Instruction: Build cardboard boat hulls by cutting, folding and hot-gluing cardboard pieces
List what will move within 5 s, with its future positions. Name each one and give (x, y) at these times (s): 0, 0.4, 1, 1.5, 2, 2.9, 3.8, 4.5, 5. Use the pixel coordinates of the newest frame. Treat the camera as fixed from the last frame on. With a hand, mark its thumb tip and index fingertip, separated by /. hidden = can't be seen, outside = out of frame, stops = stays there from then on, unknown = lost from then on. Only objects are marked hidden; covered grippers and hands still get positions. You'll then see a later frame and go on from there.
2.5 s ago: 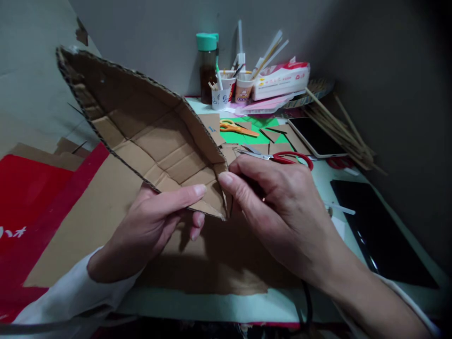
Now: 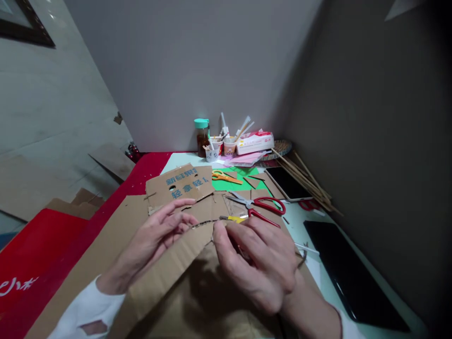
brown cardboard boat hull: (161, 276) (197, 274) (201, 254) (199, 256) (195, 254) (191, 269) (196, 268) (211, 256) (210, 263)
left hand: (191, 215)/(199, 204) (190, 238)/(200, 202) (193, 239)/(200, 210) (200, 244)/(210, 221) (193, 236)/(199, 207) (190, 230)/(195, 226) (201, 229)/(205, 241) (218, 225)/(211, 246) (216, 232)/(210, 257)

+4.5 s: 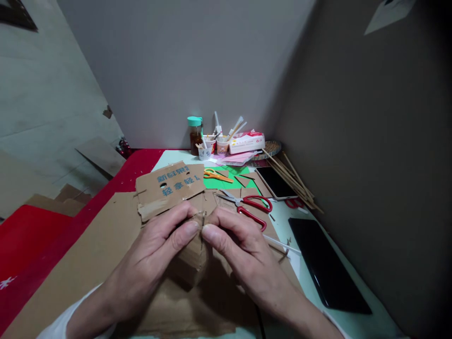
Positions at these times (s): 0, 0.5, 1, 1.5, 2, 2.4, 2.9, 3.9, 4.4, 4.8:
brown cardboard boat hull: (194, 250) (192, 257) (191, 259) (192, 261) (189, 267) (196, 255) (188, 257) (182, 257) (192, 263) (205, 234)
left hand: (201, 221)/(195, 240) (200, 227)/(194, 251) (204, 218)/(190, 249) (198, 209)/(188, 242) (194, 207)/(186, 239) (185, 197)/(200, 210) unknown
right hand: (203, 224)/(220, 250) (202, 230)/(226, 257) (199, 233)/(221, 260) (200, 232)/(211, 258) (189, 246)/(203, 256) (198, 230)/(205, 244) (196, 233)/(211, 251) (199, 229)/(201, 232) (200, 228)/(208, 235) (224, 198)/(227, 206)

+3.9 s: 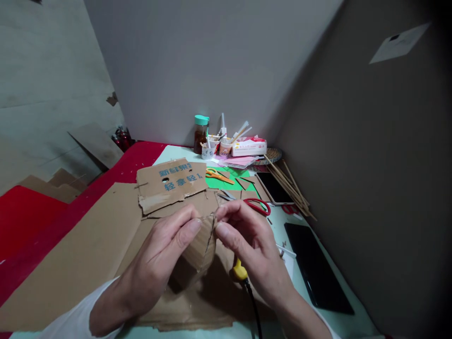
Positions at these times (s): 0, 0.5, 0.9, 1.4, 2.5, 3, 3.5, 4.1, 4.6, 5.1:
brown cardboard boat hull: (198, 250) (206, 255) (216, 230) (204, 273) (196, 277) (199, 282) (202, 288) (196, 283) (194, 262) (192, 279)
left hand: (203, 216)/(200, 243) (211, 224)/(204, 254) (224, 247)/(220, 201) (205, 248)/(225, 216) (195, 213)/(201, 210) (198, 216)/(203, 219) (202, 216)/(204, 220) (199, 213)/(208, 215) (208, 218)/(208, 222) (208, 226)/(213, 234)
right hand: (216, 224)/(216, 227) (215, 223)/(221, 230) (237, 197)/(238, 205) (243, 212)/(236, 195) (206, 227)/(205, 236) (207, 232)/(211, 249) (207, 232)/(215, 250) (206, 229)/(211, 243) (211, 219)/(211, 224) (214, 222)/(206, 222)

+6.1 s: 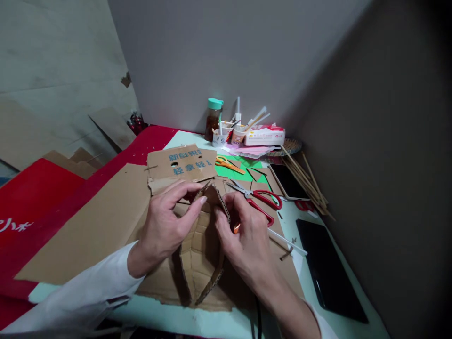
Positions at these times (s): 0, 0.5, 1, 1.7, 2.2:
brown cardboard boat hull: (201, 245) (203, 238) (207, 241) (207, 197) (205, 216)
left hand: (203, 199)/(206, 192) (208, 202)/(219, 184) (200, 213)/(226, 198) (206, 216)/(209, 175) (193, 182)/(205, 183)
right hand: (220, 211)/(217, 211) (222, 207)/(221, 217) (217, 208)/(208, 202) (219, 204)/(217, 210) (224, 195)/(223, 202)

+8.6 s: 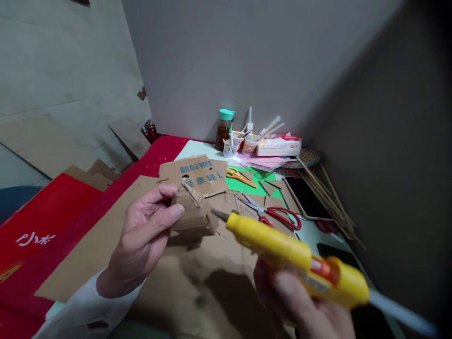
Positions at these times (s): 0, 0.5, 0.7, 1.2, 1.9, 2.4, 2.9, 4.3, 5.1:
brown cardboard boat hull: (189, 213) (184, 214) (191, 236) (199, 254) (212, 251) (212, 258) (214, 260) (211, 262) (213, 268)
yellow hot glue gun: hidden (264, 238) (258, 240) (261, 263) stops
left hand: (183, 203)/(181, 195) (173, 191)/(170, 181) (184, 206)/(186, 193) (199, 220)/(203, 205) (210, 231)/(210, 220) (212, 235)/(216, 227) (211, 237)/(217, 232) (224, 269)/(224, 236) (218, 268)/(231, 245)

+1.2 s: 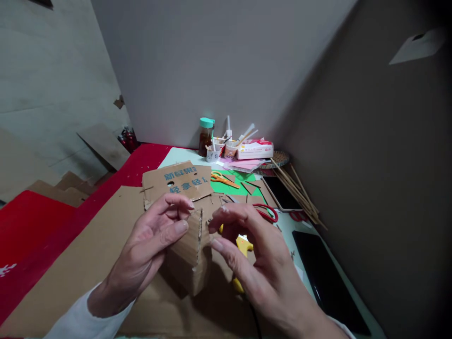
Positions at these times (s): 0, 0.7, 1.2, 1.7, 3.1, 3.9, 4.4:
brown cardboard boat hull: (189, 250) (201, 245) (201, 251) (204, 253) (201, 254) (203, 259) (207, 263)
left hand: (188, 219)/(191, 206) (198, 228)/(198, 218) (200, 232)/(203, 224) (199, 234)/(205, 228) (213, 261)/(211, 230) (207, 262)/(217, 237) (212, 265)/(222, 236)
right hand: (216, 239)/(214, 228) (214, 237)/(216, 231) (214, 236)/(219, 233) (220, 240)/(220, 250) (229, 247)/(225, 246) (232, 251)/(227, 252) (234, 249)/(229, 250)

